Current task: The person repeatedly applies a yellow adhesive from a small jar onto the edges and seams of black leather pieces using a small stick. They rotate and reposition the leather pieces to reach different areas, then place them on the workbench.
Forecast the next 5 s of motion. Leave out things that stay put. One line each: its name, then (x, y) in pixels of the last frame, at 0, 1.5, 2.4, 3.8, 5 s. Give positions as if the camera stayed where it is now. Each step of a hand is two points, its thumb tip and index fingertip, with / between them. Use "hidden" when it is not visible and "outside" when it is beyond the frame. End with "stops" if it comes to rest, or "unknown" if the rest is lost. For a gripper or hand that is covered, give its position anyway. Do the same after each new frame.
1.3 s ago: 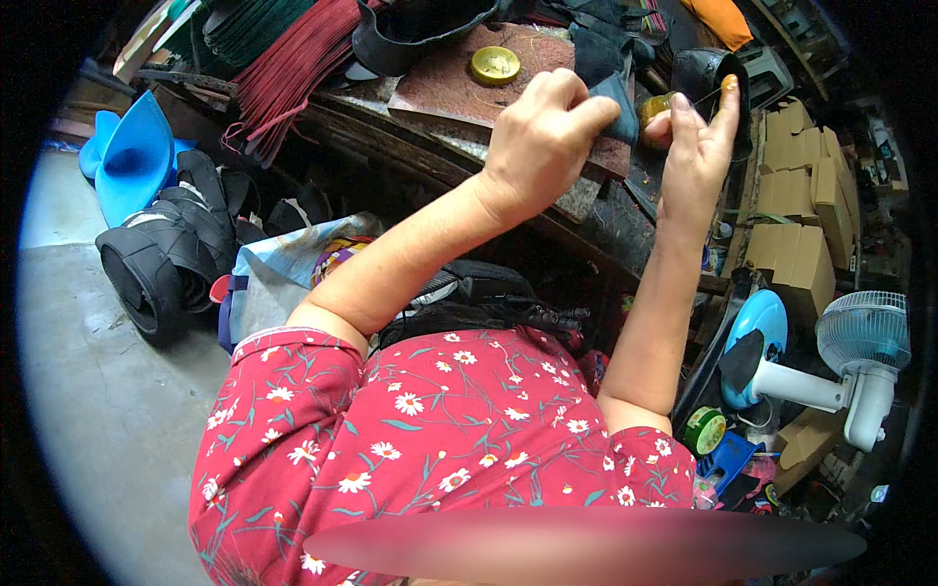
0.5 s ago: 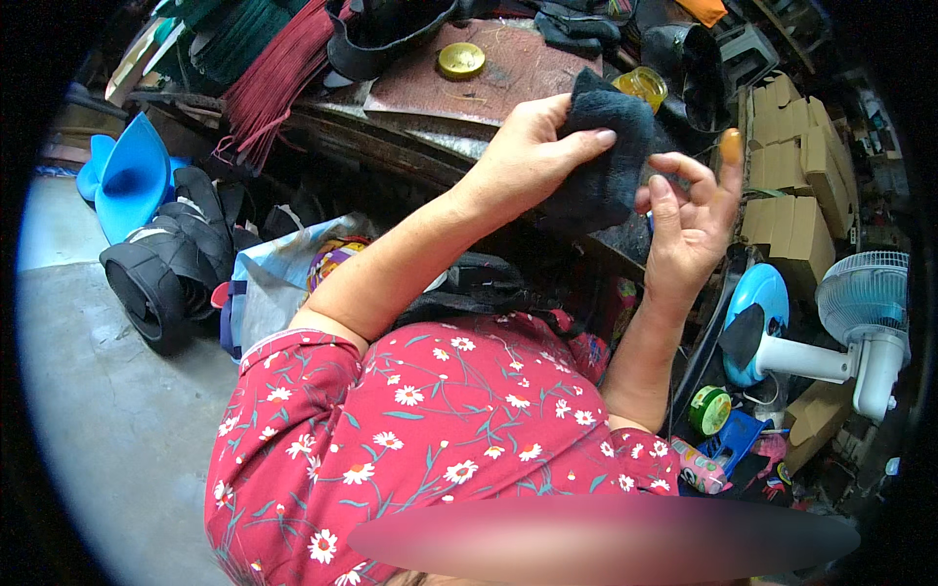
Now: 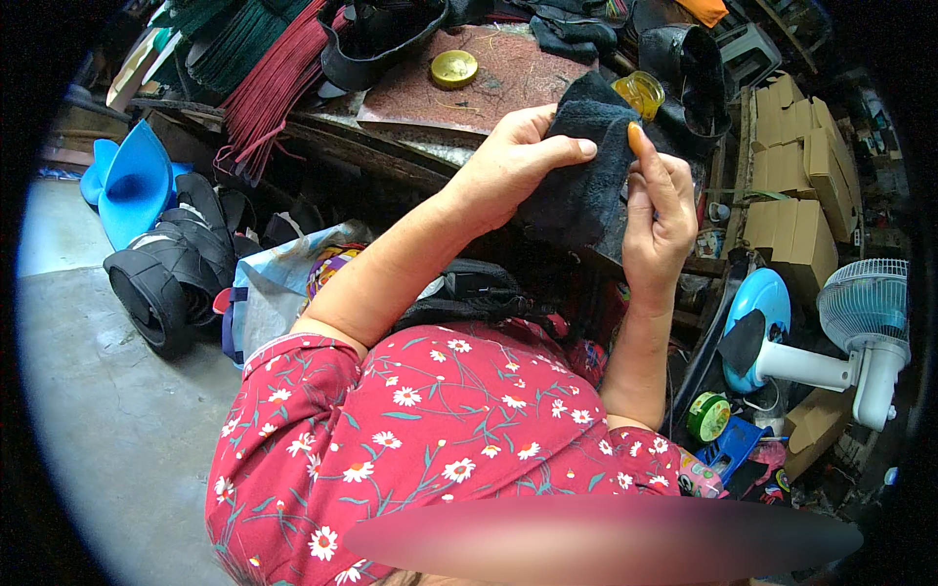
black leather shoe upper: (586, 168) (590, 165) (586, 157) (584, 157) (569, 142)
left hand: (593, 147)/(608, 132) (601, 121)/(614, 121) (602, 117)/(613, 122) (600, 98)/(618, 112) (573, 93)/(590, 95)
right hand: (637, 180)/(636, 127) (659, 170)/(650, 129) (642, 183)/(611, 156) (648, 165)/(620, 125) (632, 173)/(612, 134)

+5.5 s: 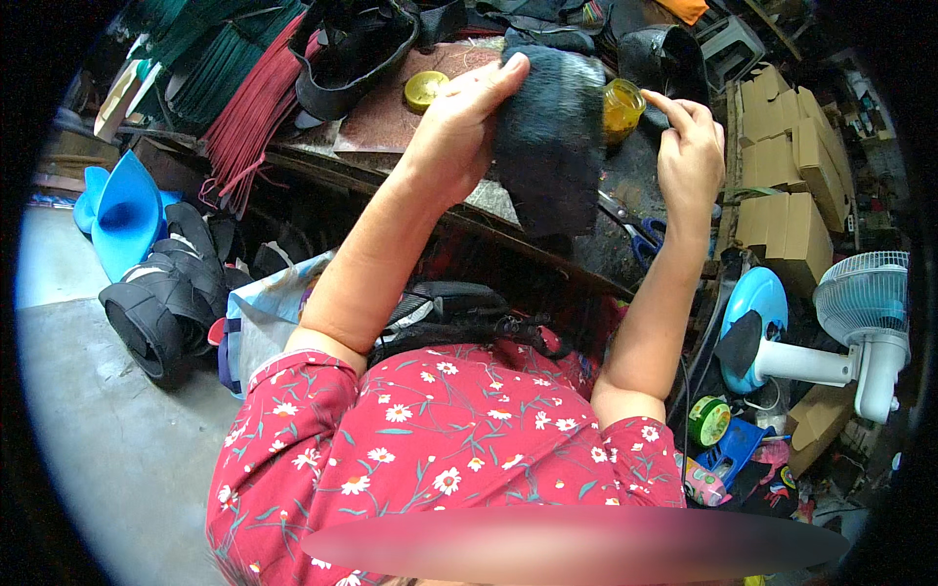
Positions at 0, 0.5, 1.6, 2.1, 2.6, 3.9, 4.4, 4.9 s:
black leather shoe upper: (551, 135) (551, 141) (556, 173) (552, 165) (555, 178) (550, 162) (549, 156) (532, 151)
left hand: (524, 64)/(550, 67) (551, 85)/(571, 85) (564, 90)/(573, 97) (551, 73)/(566, 87) (574, 102)/(585, 113) (563, 102)/(574, 107) (551, 96)/(563, 97) (536, 86)/(553, 87)
right hand: (672, 125)/(648, 101) (666, 111)/(644, 96) (608, 172)/(603, 103) (614, 204)/(602, 158) (628, 182)/(598, 124) (604, 214)/(592, 128) (625, 189)/(615, 107) (590, 177)/(575, 147)

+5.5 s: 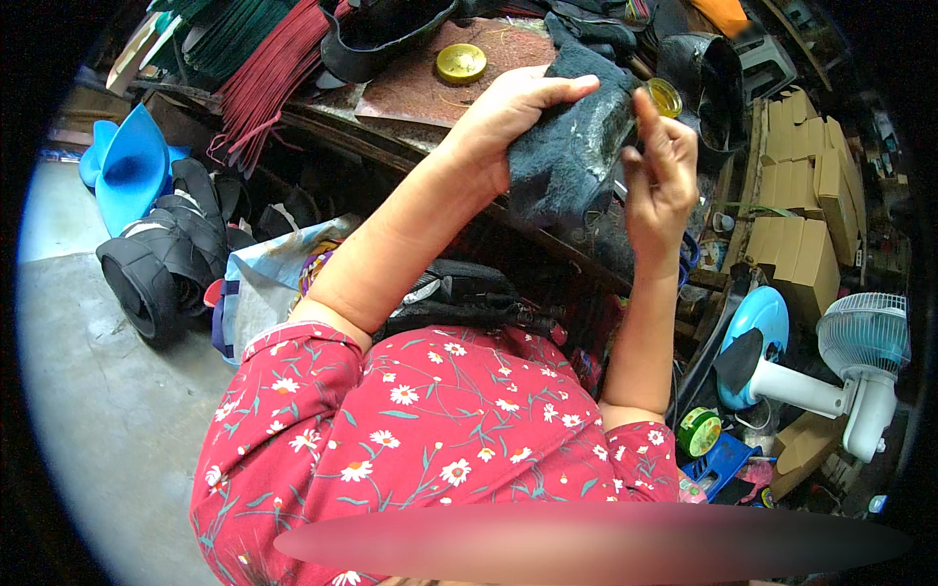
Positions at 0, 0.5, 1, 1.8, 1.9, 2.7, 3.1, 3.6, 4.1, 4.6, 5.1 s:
black leather shoe upper: (575, 144) (582, 152) (603, 116) (597, 131) (597, 133) (607, 143) (600, 150) (593, 148) (579, 142) (591, 133) (591, 132)
left hand: (589, 81)/(601, 91) (600, 76)/(612, 79) (565, 49)/(597, 38) (597, 80)/(610, 76) (596, 80)/(608, 77) (624, 96)/(635, 106) (626, 88)/(635, 112) (601, 84)/(618, 98) (593, 74)/(610, 86) (591, 71)/(603, 44) (601, 78)/(618, 64)
right hand: (628, 155)/(630, 101) (642, 183)/(646, 116) (694, 128)/(675, 101) (653, 181)/(644, 119) (651, 181)/(640, 118) (650, 151)/(660, 102) (652, 207)/(640, 140) (664, 184)/(664, 124) (609, 217)/(611, 131) (684, 114)/(665, 96) (693, 142)/(683, 107)

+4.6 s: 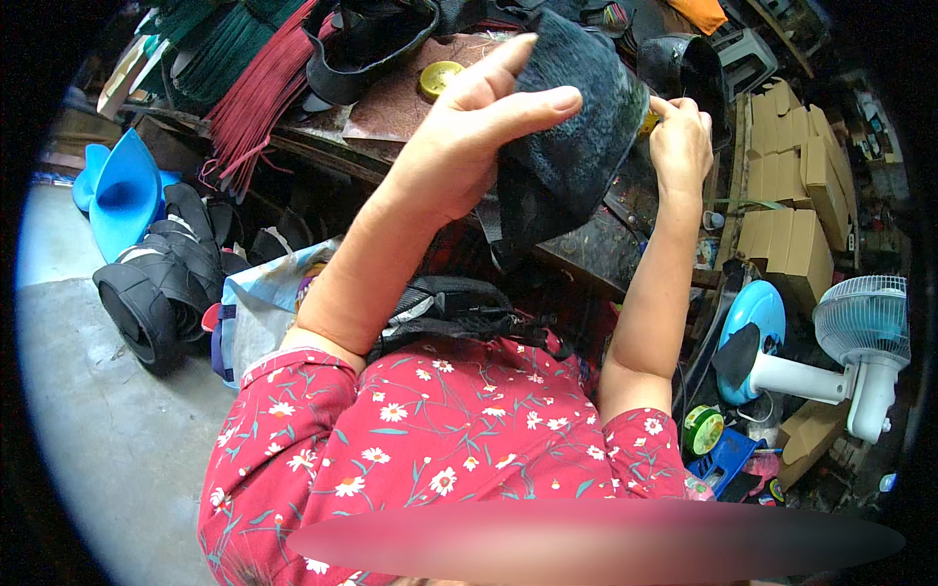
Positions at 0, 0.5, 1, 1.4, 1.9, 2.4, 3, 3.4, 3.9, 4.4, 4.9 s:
black leather shoe upper: (569, 144) (570, 142) (565, 157) (563, 151) (562, 156) (588, 121) (579, 133) (588, 151) (619, 116) (595, 84) (599, 134)
left hand: (564, 83)/(577, 54) (577, 88)/(593, 72) (582, 95)/(600, 85) (583, 100)/(600, 87) (575, 94)/(593, 85) (580, 76)/(591, 66) (578, 98)/(597, 71) (592, 128)/(617, 98) (605, 80)/(615, 68) (533, 67)/(528, 45) (568, 62)/(558, 51)
right hand: (665, 116)/(645, 99) (674, 144)/(662, 110) (614, 197)/(593, 155) (610, 200)/(579, 171) (633, 196)/(619, 173) (644, 206)/(692, 179) (642, 218)/(623, 121) (670, 177)/(640, 104) (569, 195)/(721, 141) (683, 137)/(753, 94) (681, 128)/(730, 96)

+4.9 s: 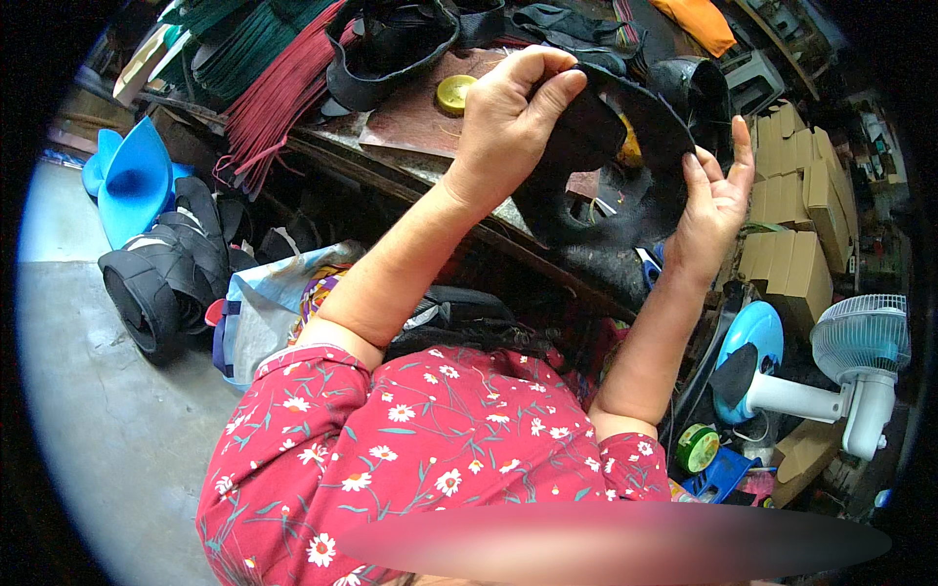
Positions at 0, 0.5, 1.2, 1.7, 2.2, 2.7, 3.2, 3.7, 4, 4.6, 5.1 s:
black leather shoe upper: (608, 154) (594, 133) (577, 150) (572, 141) (579, 146) (579, 161) (573, 167) (577, 160) (573, 155) (562, 154) (588, 193)
left hand: (583, 84)/(574, 73) (594, 40)/(607, 52) (585, 92)/(593, 99) (570, 77)/(587, 67) (574, 110)/(596, 80) (583, 115)/(604, 86) (592, 103)/(609, 80) (588, 103)/(607, 70) (581, 102)/(601, 72) (582, 74)/(601, 59) (641, 145)/(650, 122)
right hand: (687, 150)/(735, 120) (614, 170)/(663, 130) (668, 149)/(686, 124) (680, 130)/(660, 116) (687, 180)/(690, 126) (653, 191)/(650, 129) (615, 219)/(604, 181) (611, 221)/(588, 193) (628, 187)/(625, 130) (600, 224)/(595, 180) (707, 193)/(759, 126)

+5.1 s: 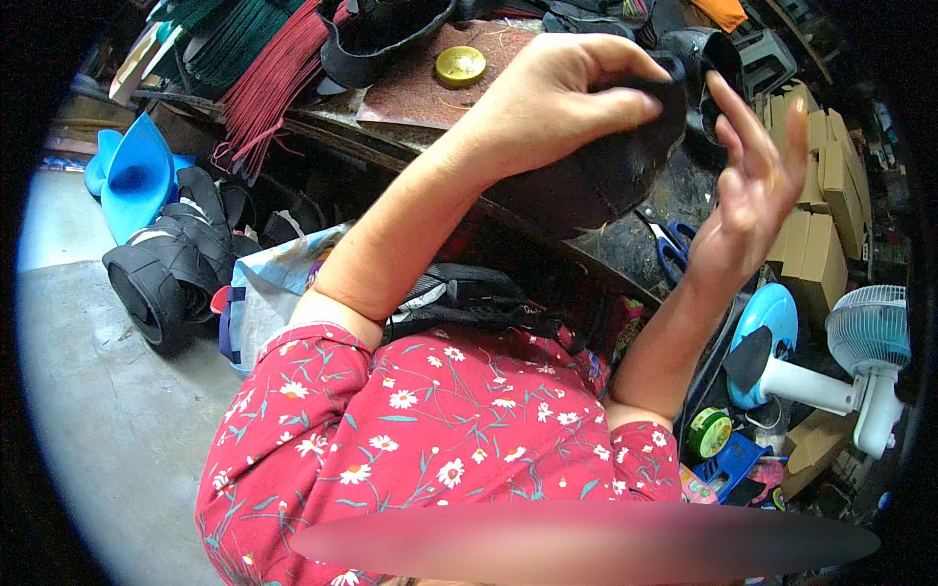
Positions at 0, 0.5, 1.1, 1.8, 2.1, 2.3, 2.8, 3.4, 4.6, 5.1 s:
black leather shoe upper: (598, 164) (649, 154) (582, 126) (594, 136) (578, 127) (580, 128) (571, 125) (583, 72) (589, 122) (587, 118)
left hand: (655, 113)/(663, 90) (615, 153)/(612, 135) (590, 57)/(609, 46) (613, 58)/(624, 54) (598, 49)/(611, 44) (603, 53)/(614, 52) (598, 52)/(612, 51) (614, 80)/(618, 45) (612, 59)/(618, 58) (604, 52)/(621, 52)
right hand: (726, 166)/(780, 98) (738, 105)/(766, 64) (697, 102)/(676, 86) (662, 143)/(668, 81) (618, 185)/(620, 119) (638, 164)/(640, 114) (631, 179)/(616, 145) (690, 113)/(671, 93) (646, 171)/(638, 100) (615, 191)/(591, 154)

